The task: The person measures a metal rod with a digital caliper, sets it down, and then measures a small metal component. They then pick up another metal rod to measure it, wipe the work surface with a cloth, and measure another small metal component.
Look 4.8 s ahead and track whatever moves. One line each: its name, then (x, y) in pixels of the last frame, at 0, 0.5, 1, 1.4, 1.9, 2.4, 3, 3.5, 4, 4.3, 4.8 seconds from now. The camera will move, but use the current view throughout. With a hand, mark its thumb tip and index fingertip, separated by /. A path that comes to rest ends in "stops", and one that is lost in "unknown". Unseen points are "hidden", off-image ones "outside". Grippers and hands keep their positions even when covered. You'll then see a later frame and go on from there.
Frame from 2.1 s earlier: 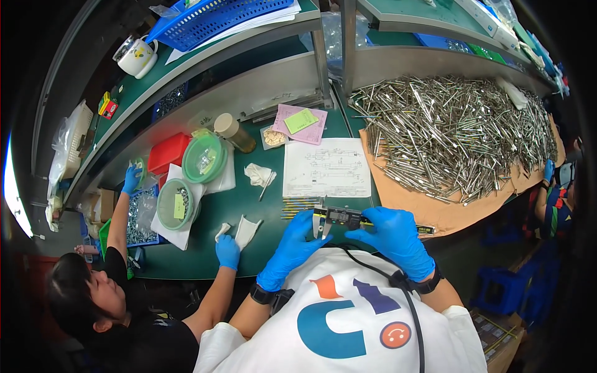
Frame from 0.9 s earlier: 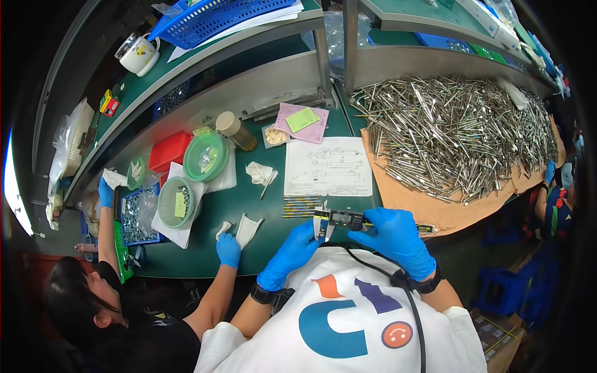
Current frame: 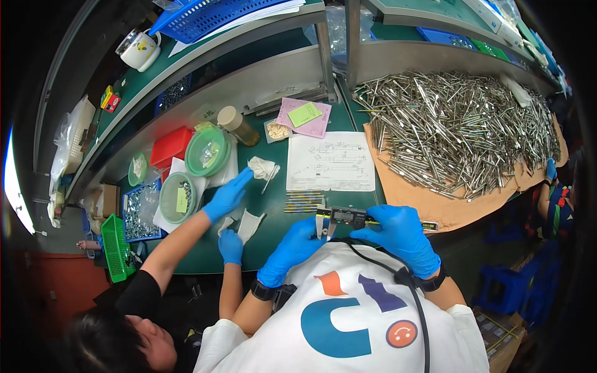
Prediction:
digital caliper: (354, 218) (357, 219) (355, 221) (357, 221) (353, 222) (353, 225) (354, 220) (358, 209) (353, 217) (371, 187) (358, 210)
metal rod: (325, 234) (327, 239) (326, 244) (328, 241) (326, 242) (324, 245) (325, 239) (330, 222) (316, 243) (318, 216) (321, 231)
left hand: (330, 235)/(330, 225) (324, 239)/(330, 231) (324, 244)/(332, 232) (323, 242)/(330, 231) (321, 241)/(329, 230) (324, 243)/(331, 230) (324, 238)/(326, 224) (323, 231)/(323, 222) (310, 218)/(325, 215) (322, 229)/(330, 223) (326, 234)/(336, 225)
right hand: (355, 236)/(370, 219) (359, 239)/(372, 218) (357, 242)/(372, 221) (358, 241)/(373, 219) (356, 239)/(368, 220) (357, 243)/(369, 222) (356, 240)/(370, 218) (357, 228)/(372, 208) (353, 230)/(366, 213) (368, 207)/(381, 194) (357, 228)/(371, 215)

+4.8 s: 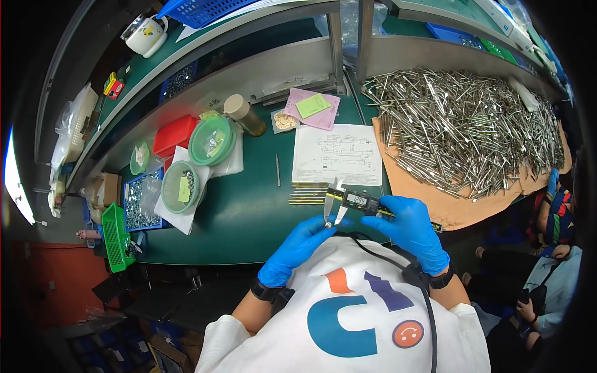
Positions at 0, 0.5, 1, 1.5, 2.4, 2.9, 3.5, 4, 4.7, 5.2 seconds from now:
digital caliper: (368, 204) (362, 215) (361, 214) (360, 213) (360, 214) stops
metal rod: (328, 225) (329, 230) (328, 229) (325, 229) (329, 235) stops
left hand: (334, 228)/(344, 219) (333, 230)/(338, 218) (332, 233)/(333, 212) (329, 232)/(335, 219) (325, 231)/(334, 216) (338, 237)/(337, 218) (332, 237)/(333, 218) (331, 235)/(334, 220) stops
right hand: (366, 222)/(380, 210) (363, 233)/(375, 214) (362, 233)/(375, 213) (360, 232)/(374, 214) (362, 235)/(378, 214) stops

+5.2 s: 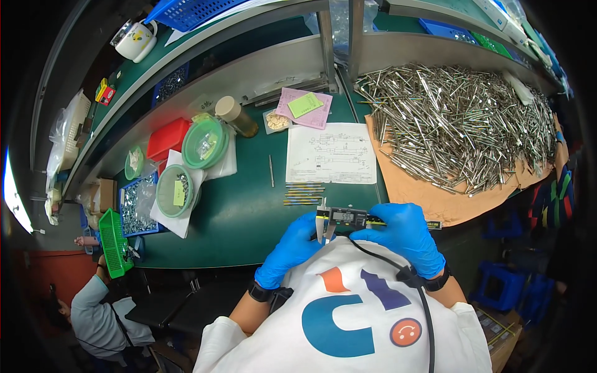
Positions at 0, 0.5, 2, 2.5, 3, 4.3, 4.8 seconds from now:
digital caliper: (355, 218) (357, 216) (354, 221) (355, 221) (356, 222) (367, 190) (364, 216)
metal rod: (325, 238) (326, 236) hidden (324, 240) (324, 241) (334, 215) (314, 229)
right hand: (354, 239)/(374, 218) (358, 236)/(374, 215) (354, 241)/(374, 223) (355, 241)/(374, 222) (355, 241)/(374, 222) (360, 215)/(374, 194) (369, 232)/(374, 205)

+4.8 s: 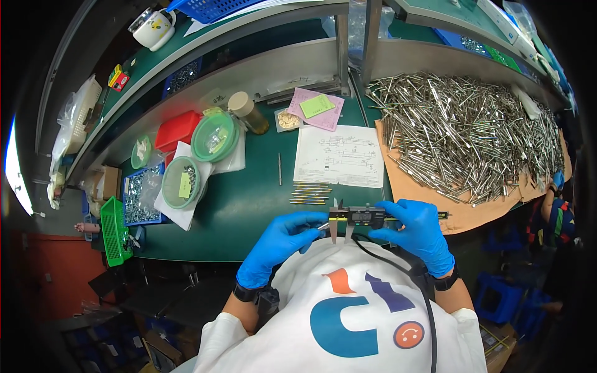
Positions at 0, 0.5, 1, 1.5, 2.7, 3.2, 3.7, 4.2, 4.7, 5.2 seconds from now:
digital caliper: (371, 217) (361, 232) (355, 226) (371, 219) (375, 224) (372, 226) (370, 227) stops
metal rod: (322, 227) (323, 229) (312, 219) (308, 216) (298, 213) stops
left hand: (318, 230)/(326, 219) (336, 234)/(343, 221) (336, 231)/(341, 215) (309, 210)/(322, 202) (300, 209)/(310, 201) (302, 210)/(310, 202) stops
right hand: (375, 233)/(381, 206) (368, 239)/(366, 225) (364, 237)/(365, 216) (373, 230)/(376, 207) (376, 237)/(391, 219) (374, 242)/(391, 223) stops

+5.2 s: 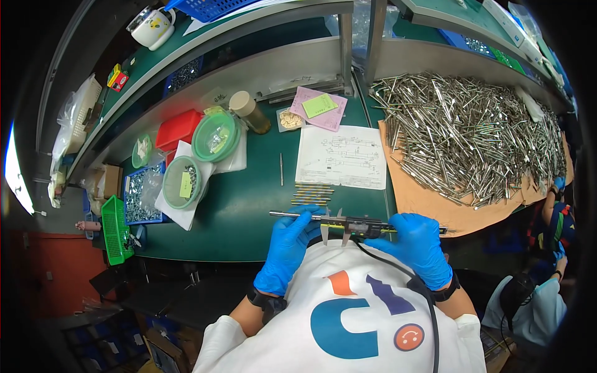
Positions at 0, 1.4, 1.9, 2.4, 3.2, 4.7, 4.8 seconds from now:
metal rod: (304, 216) (304, 218) (303, 217) (303, 217) hidden (320, 213) (318, 213)

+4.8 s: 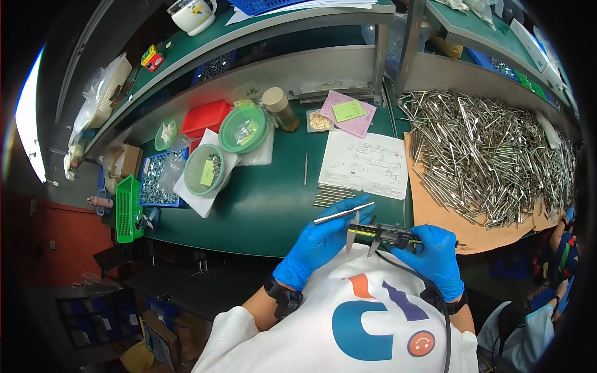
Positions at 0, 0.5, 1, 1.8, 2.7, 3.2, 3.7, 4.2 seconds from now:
digital caliper: (397, 237) (409, 229) (403, 224) (396, 214) (402, 234) (399, 236) stops
metal rod: (344, 213) (339, 204) (339, 247) (359, 221) (322, 208) (328, 212) (331, 212) (334, 215)
left hand: (338, 210)/(362, 197) (347, 216)/(349, 202) (359, 227)/(370, 222) (367, 223)/(372, 211) (324, 205)/(334, 201) (333, 209)/(339, 205) (336, 209)/(342, 206) (338, 212)/(344, 209)
right hand: (398, 250)/(413, 237) (404, 244)/(423, 230) (397, 241)/(408, 223) (393, 233)/(394, 222) (401, 248)/(416, 229) (398, 250)/(417, 233) (396, 251)/(414, 233) (393, 253)/(417, 239)

